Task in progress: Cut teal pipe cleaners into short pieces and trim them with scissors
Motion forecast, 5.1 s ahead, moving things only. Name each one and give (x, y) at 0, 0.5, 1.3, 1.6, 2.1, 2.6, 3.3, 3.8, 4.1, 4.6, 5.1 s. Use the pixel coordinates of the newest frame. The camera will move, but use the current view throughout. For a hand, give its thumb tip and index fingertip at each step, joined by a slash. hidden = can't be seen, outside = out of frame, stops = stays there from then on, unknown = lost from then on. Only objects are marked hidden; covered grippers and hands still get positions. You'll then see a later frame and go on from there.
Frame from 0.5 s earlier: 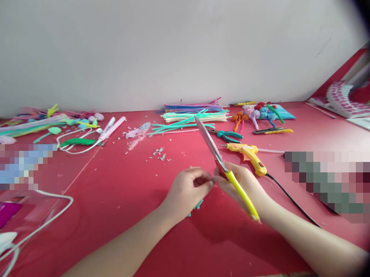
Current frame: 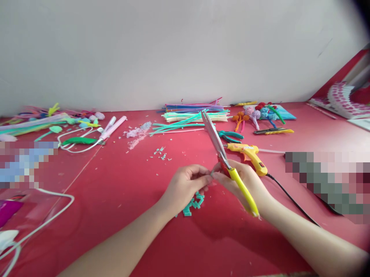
yellow-handled scissors: (228, 166) (229, 165) (218, 169) (214, 173) (215, 172) (215, 172) (226, 164) (228, 168) (227, 168) (226, 167) (229, 157)
short teal pipe cleaner piece: (210, 175) (208, 169) (188, 155) (184, 152) hidden hidden (200, 165) (213, 182) (213, 180) (212, 177) hidden
left hand: (212, 177)/(213, 181) (206, 172)/(208, 175) (189, 160)/(191, 159) (184, 159)/(187, 157) (184, 158)/(187, 156) (184, 158)/(187, 157) (200, 169)/(200, 171) (211, 182)/(212, 185) (210, 179)/(210, 183) (210, 179)/(209, 183) (193, 167)/(195, 166)
right hand: (217, 176)/(217, 179) (218, 174)/(220, 178) (216, 181)/(228, 180) (216, 182)/(226, 181) (215, 182)/(227, 181) (217, 183)/(228, 180) (217, 175)/(222, 179) (220, 180)/(222, 184) (217, 178)/(222, 182) (219, 177)/(220, 180) (233, 162)/(236, 168)

